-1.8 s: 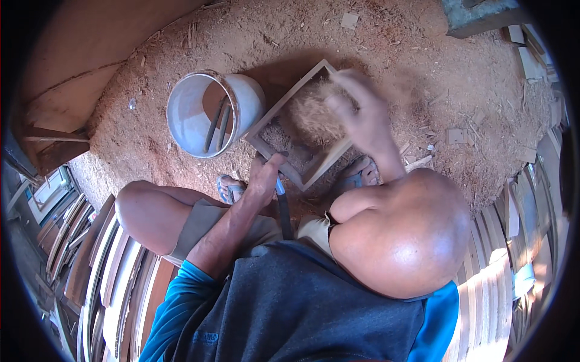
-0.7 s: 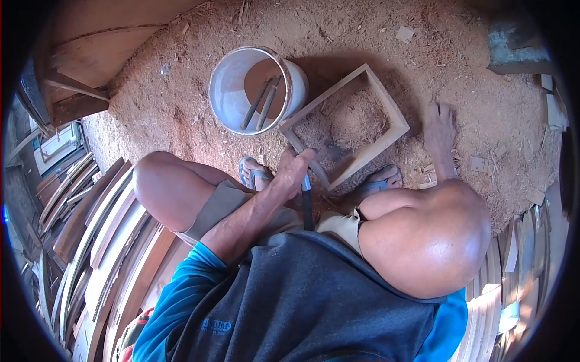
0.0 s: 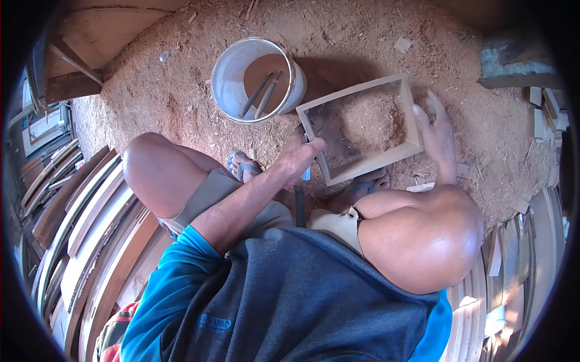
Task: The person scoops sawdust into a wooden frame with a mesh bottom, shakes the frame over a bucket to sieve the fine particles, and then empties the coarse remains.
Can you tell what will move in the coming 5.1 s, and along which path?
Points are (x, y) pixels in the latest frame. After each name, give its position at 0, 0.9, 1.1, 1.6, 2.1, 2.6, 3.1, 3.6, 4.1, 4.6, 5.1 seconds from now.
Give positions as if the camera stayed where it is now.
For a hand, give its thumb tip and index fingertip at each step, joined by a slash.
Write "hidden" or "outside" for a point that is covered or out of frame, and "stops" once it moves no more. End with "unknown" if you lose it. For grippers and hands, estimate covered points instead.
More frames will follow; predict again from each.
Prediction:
wooden sieve frame with mesh bottom: (361, 129) (400, 101) (308, 59) (250, 56) (246, 58) (237, 63) (245, 52) (244, 55) (247, 59) (249, 64) (240, 74)
small pale blue plastic piece: (306, 173) (314, 160) (213, 115) (175, 103) (175, 101) (169, 103) (173, 102) (175, 98) (177, 97) (179, 95) (171, 104)
left hand: (322, 143)/(316, 136) (348, 114)/(330, 92) (233, 66)/(250, 74) (187, 70)/(204, 81) (190, 73)/(204, 77) (183, 76)/(197, 77) (184, 74)/(199, 73) (190, 75)/(201, 73) (192, 77)/(204, 73) (199, 72)/(208, 72) (193, 78)/(203, 81)
right hand: (415, 102)/(426, 90) (465, 92)/(460, 81) (390, 37)/(387, 27) (298, 32)/(308, 30) (282, 35)/(304, 32) (274, 33)/(294, 41) (293, 28)/(310, 34) (277, 35)/(305, 31) (282, 29)/(301, 44) (282, 42)/(309, 42) (278, 46)/(303, 54)

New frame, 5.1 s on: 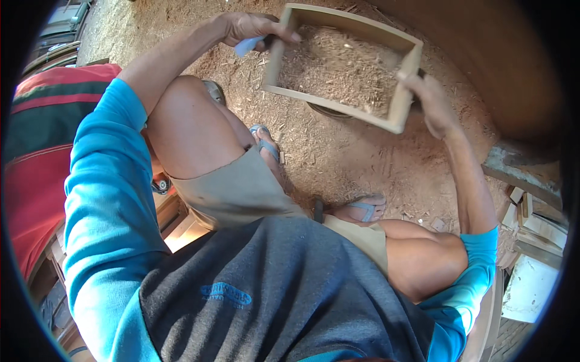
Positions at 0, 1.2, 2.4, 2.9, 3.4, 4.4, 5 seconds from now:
wooden sieve frame with mesh bottom: (343, 67) (360, 74) (341, 69) (361, 75) (340, 72) (361, 48) (188, 65)
small pale blue plastic piece: (248, 45) (261, 52) (243, 48) (259, 58) (253, 49) (258, 49) (145, 119)
left hand: (296, 38)/(289, 45) (305, 48)/(296, 47) (298, 38)/(296, 41) (310, 46)/(299, 45) (312, 46)/(301, 50) (297, 24)/(300, 31) (149, 84)/(157, 81)
right hand: (400, 75)/(397, 87) (402, 89)/(406, 94) (398, 85)/(399, 92) (406, 85)/(401, 96) (396, 90)/(391, 100) (427, 76)/(414, 72) (427, 91)/(426, 98)

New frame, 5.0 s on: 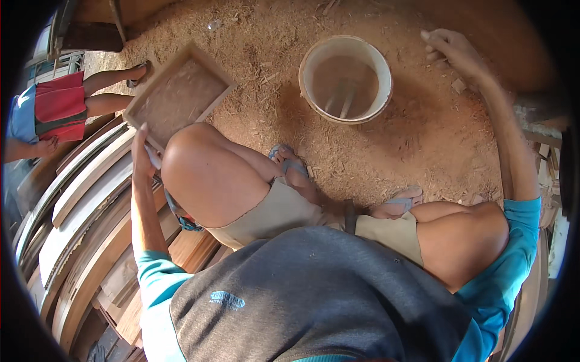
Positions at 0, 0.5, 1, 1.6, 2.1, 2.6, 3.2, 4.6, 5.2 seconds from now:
wooden sieve frame with mesh bottom: (179, 96) (173, 147) (154, 164) (161, 99) (164, 12) (196, 18) (210, 31) (273, 4) (276, 4)
left hand: (146, 125)/(156, 120) (195, 173)/(174, 168) (176, 184)/(159, 179) (170, 146)/(141, 135) (152, 75)/(110, 64) (184, 65)/(140, 51) (195, 79)/(153, 54) (228, 59)/(192, 19) (232, 57)/(191, 12)
right hand: (423, 35)/(427, 44) (366, 84)/(357, 67) (370, 99)/(354, 76) (430, 111)/(431, 93) (386, 101)/(388, 86) (392, 114)/(391, 110) (389, 97)/(391, 83) (440, 125)/(445, 116) (476, 118)/(488, 111)

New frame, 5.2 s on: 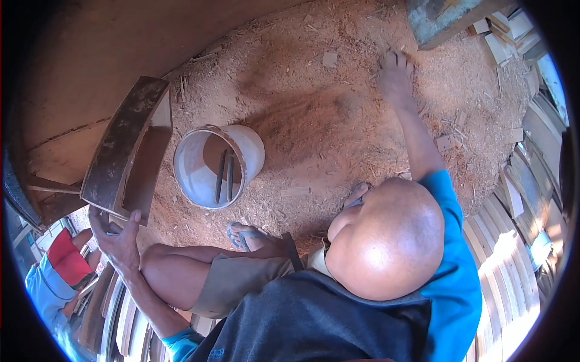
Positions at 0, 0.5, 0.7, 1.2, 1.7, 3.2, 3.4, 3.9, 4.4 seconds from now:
wooden sieve frame with mesh bottom: (130, 149) (134, 165) (129, 172) (122, 190) (119, 179) (94, 159) (104, 152) (108, 190) (117, 181)
small pale blue plastic piece: hidden hidden hidden hidden hidden (128, 275) (132, 273) (133, 288) (133, 280)
left hand: (131, 212)/(94, 199) (138, 225)/(99, 211) (135, 234)/(98, 222) (131, 246)/(100, 232) (126, 244)/(95, 233) (106, 271)/(84, 259) (114, 266)/(77, 249) (115, 279)/(86, 261) (107, 275)/(87, 258)
right hand: (382, 65)/(389, 49) (331, 58)/(335, 41) (311, 47)/(312, 34) (324, 59)/(317, 47) (274, 95)/(262, 83) (280, 107)/(271, 93) (247, 120)/(244, 111) (288, 105)/(278, 91) (271, 116)/(263, 101)

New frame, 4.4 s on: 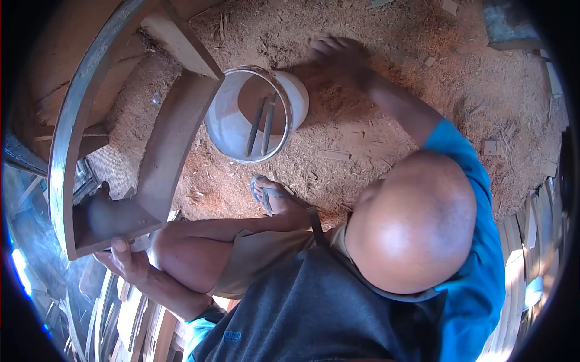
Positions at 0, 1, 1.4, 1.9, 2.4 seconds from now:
wooden sieve frame with mesh bottom: (131, 127) (147, 118) (136, 128) (141, 131) (196, 126)
small pale blue plastic piece: (140, 243) (139, 239) (137, 246) (138, 250) (156, 251)
left hand: (111, 242)/(90, 217) (108, 235)/(98, 204) (104, 242)/(98, 212) (99, 250)/(97, 215) (124, 250)/(107, 198)
right hand: (321, 69)/(313, 51) (300, 84)/(291, 70) (344, 97)/(338, 83) (348, 88)/(337, 72) (333, 82)/(332, 60)

